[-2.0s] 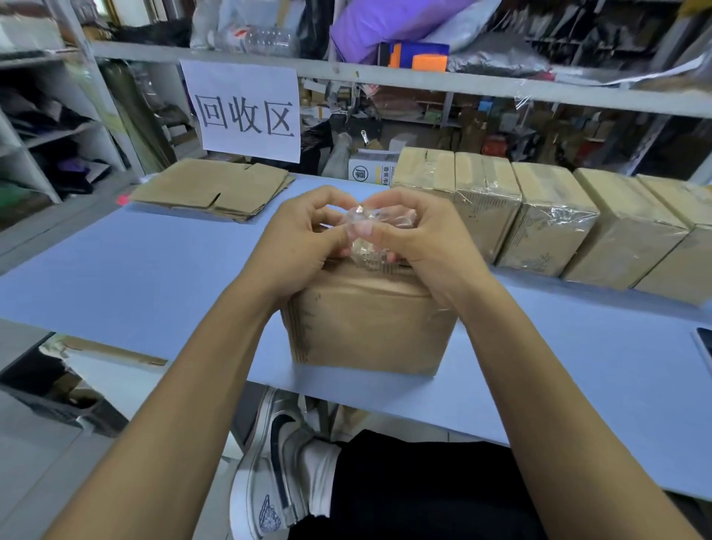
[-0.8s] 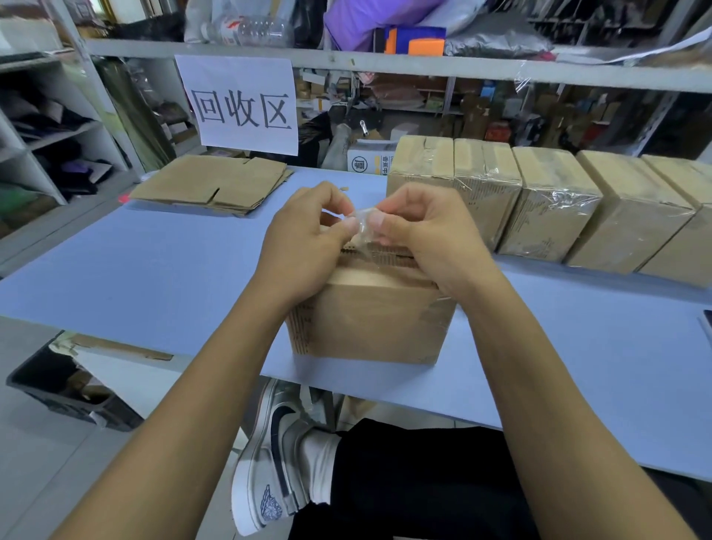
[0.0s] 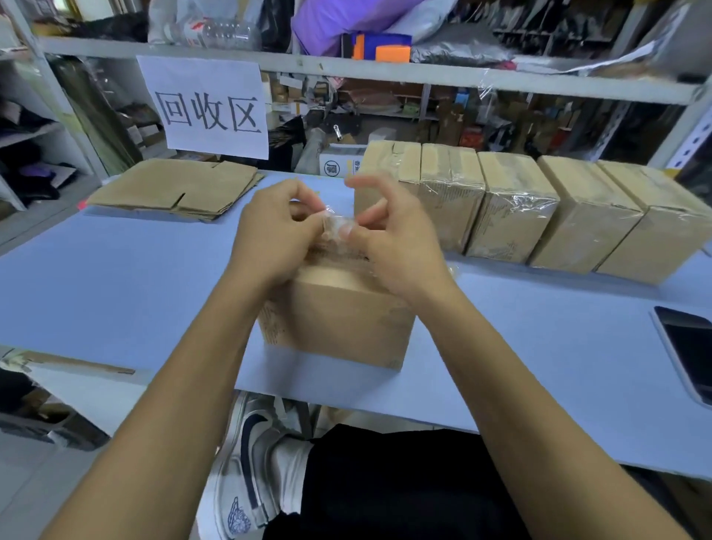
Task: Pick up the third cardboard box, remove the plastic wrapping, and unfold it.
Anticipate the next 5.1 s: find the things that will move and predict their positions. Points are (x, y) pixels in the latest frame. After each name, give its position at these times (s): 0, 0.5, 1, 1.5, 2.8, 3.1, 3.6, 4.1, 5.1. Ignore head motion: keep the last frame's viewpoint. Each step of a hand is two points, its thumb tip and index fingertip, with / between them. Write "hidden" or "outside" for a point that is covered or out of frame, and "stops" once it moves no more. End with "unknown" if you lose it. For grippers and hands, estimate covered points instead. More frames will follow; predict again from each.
crumpled strip of clear tape: (337, 229) (349, 233) (350, 236) (349, 238) (362, 233) (360, 244) (361, 252) (374, 253) (426, 265)
left hand: (325, 219)/(324, 216) (344, 230)/(343, 225) (336, 233)/(334, 220) (335, 232)/(353, 211) (367, 252)/(355, 230) (354, 249)/(357, 236) (341, 251)/(359, 222) (355, 243)/(359, 242) (372, 253)/(363, 247)
right hand: (341, 229)/(343, 193) (347, 231)/(355, 224) (363, 242)/(349, 221) (354, 235)/(353, 212) (363, 225)/(365, 218) (357, 238)/(364, 237) (359, 255)/(362, 233) (369, 247)/(375, 246) (426, 270)/(423, 269)

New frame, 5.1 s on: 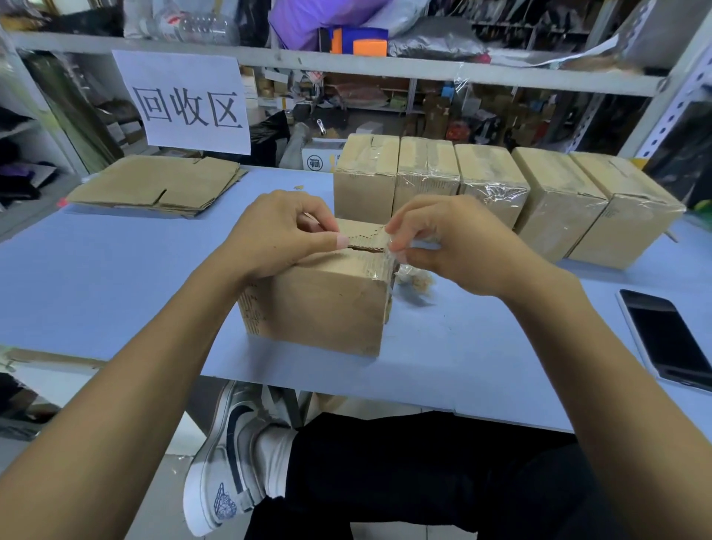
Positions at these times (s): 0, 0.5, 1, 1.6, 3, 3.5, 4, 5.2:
small brown cardboard box: (319, 289) (323, 296) (324, 299) (321, 302) (325, 299) (323, 302) (324, 300) (331, 300)
crumpled strip of clear tape: (397, 253) (399, 259) (401, 278) (399, 275) (410, 261) stops
left hand: (346, 243)/(337, 237) (374, 256)/(340, 239) (357, 236)/(366, 241) (355, 232)/(362, 237) (391, 259)/(365, 238) stops
right hand: (397, 257)/(394, 256) (396, 266)/(402, 268) (399, 285)/(378, 270) (378, 291)/(377, 289) (452, 280)/(457, 263) (371, 301)/(398, 315) (371, 319)/(399, 317) (413, 299)/(430, 306)

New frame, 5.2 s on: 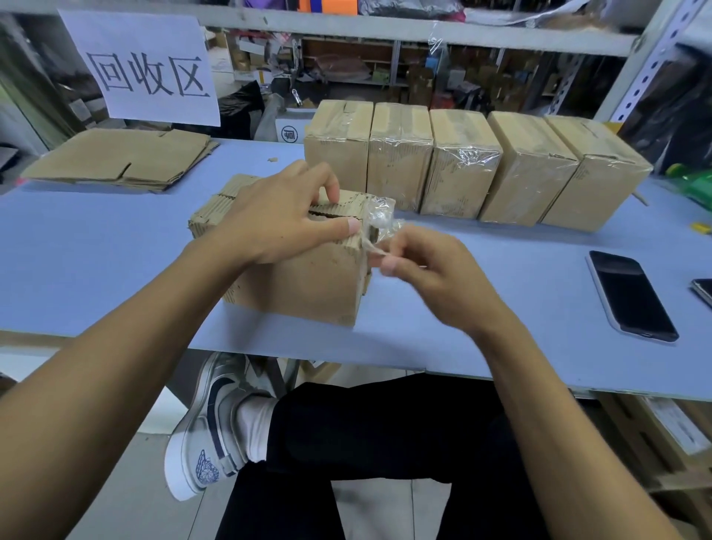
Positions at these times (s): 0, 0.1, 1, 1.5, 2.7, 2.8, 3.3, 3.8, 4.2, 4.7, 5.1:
small brown cardboard box: (296, 263) (296, 264) (294, 262) (295, 260) (296, 253) (296, 248) (295, 219) (294, 213) (300, 213) (290, 217) (276, 206)
crumpled strip of clear tape: (377, 223) (380, 221) (362, 202) (375, 201) (389, 200) (389, 198) (371, 189) (404, 178) (388, 241) (384, 219) hidden
left hand: (357, 222)/(335, 202) (357, 222)/(338, 201) (342, 209)/(354, 215) (348, 211)/(368, 201) (353, 205)/(362, 194) (352, 205)/(362, 193) (352, 202)/(357, 194) (353, 203)/(356, 198) (350, 192)/(357, 193) (282, 152)/(295, 143) (221, 179)/(206, 200)
right hand: (381, 260)/(397, 267) (391, 244)/(407, 244) (374, 209)/(373, 190) (365, 216)/(379, 189) (391, 200)/(377, 190) (400, 193)/(382, 186) (366, 189)/(363, 173) (411, 171)/(406, 166) (402, 226)/(397, 219) (365, 183)/(375, 171) (341, 168)/(337, 172)

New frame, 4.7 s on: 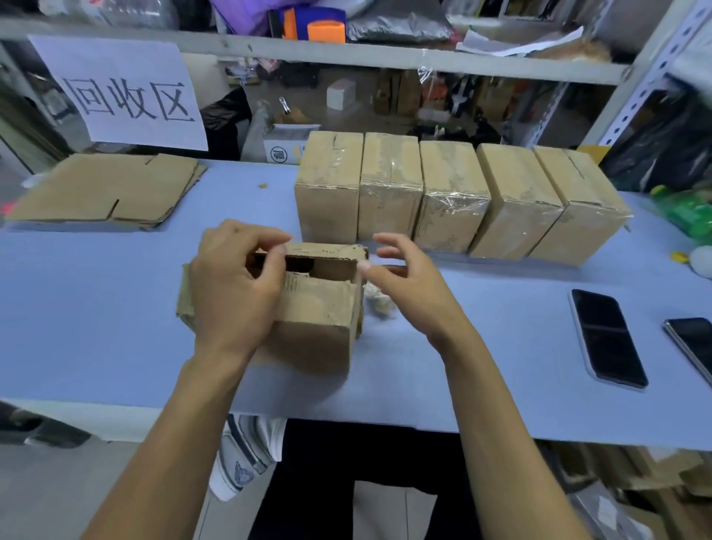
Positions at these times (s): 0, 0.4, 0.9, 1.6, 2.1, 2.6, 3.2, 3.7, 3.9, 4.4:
small brown cardboard box: (287, 310) (272, 298) (254, 286) (235, 310) (213, 286) (211, 277) (231, 274) (258, 288) (259, 292) (247, 294)
left hand: (277, 245)/(290, 238) (219, 276)/(205, 297) (242, 294)/(162, 235) (155, 289)/(150, 288) (112, 296)/(109, 239) (116, 298)/(126, 292) (159, 297)/(176, 282) (149, 300)/(193, 265) (162, 304)/(198, 260) (181, 299)/(186, 283)
right hand: (358, 263)/(367, 243) (335, 258)/(330, 258) (297, 323)/(309, 211) (296, 294)/(311, 276) (292, 307)/(303, 267) (288, 295)/(299, 290) (271, 284)/(312, 277) (294, 288)/(350, 283) (305, 298)/(349, 288) (326, 294)/(325, 278)

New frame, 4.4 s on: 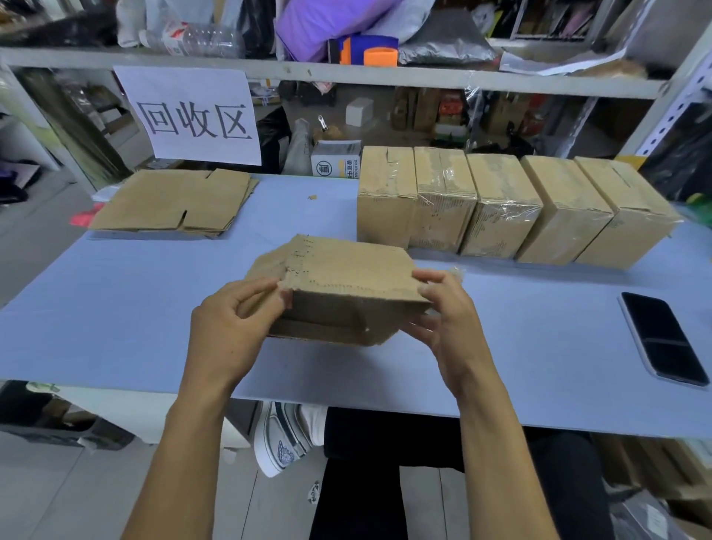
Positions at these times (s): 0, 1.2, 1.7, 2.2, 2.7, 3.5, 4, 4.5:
small brown cardboard box: (339, 289) (271, 302) (186, 220) (173, 197) (172, 199) (169, 191) (168, 181) (160, 193)
left hand: (283, 293)/(285, 279) (253, 346)/(204, 313) (171, 259)/(133, 246) (169, 232)/(138, 219) (184, 237)/(159, 213) (174, 237)/(155, 203) (121, 197)/(135, 164) (152, 239)/(147, 227)
right hand: (412, 289)/(407, 275) (328, 338)/(337, 290) (245, 239)/(253, 216) (202, 243)/(219, 211) (206, 240)/(216, 207) (203, 215)/(232, 200) (208, 206)/(200, 179) (188, 230)/(188, 212)

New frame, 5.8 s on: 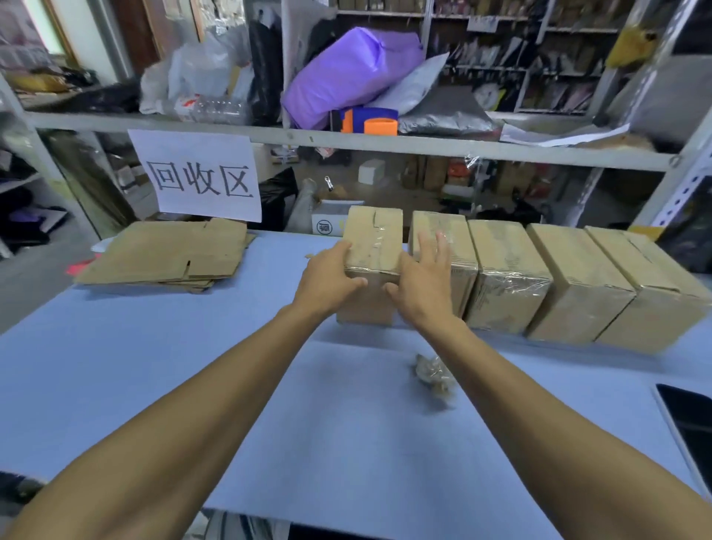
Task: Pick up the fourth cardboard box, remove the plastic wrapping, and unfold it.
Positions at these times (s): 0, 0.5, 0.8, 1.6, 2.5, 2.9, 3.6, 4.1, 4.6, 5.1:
small brown cardboard box: (370, 264) (340, 339) (343, 403) (342, 397) (357, 401) (359, 399) (345, 413) (373, 401) (373, 402) (364, 390)
left hand: (364, 277)/(349, 243) (338, 395)/(323, 346) (353, 444)/(324, 415) (334, 402)/(342, 375) (331, 535)/(300, 455) (330, 519)/(294, 445) outside/(278, 509) (361, 513)/(348, 462) (373, 494)/(350, 476) (421, 470)/(425, 475)
right hand: (384, 279)/(403, 258) (367, 386)/(374, 344) (367, 474)/(380, 421) (365, 484)/(384, 416) (349, 515)/(397, 437) (351, 514)/(402, 438) (374, 524)/(388, 470) (402, 503)/(446, 440) (423, 485)/(443, 434) (421, 493)/(439, 458)

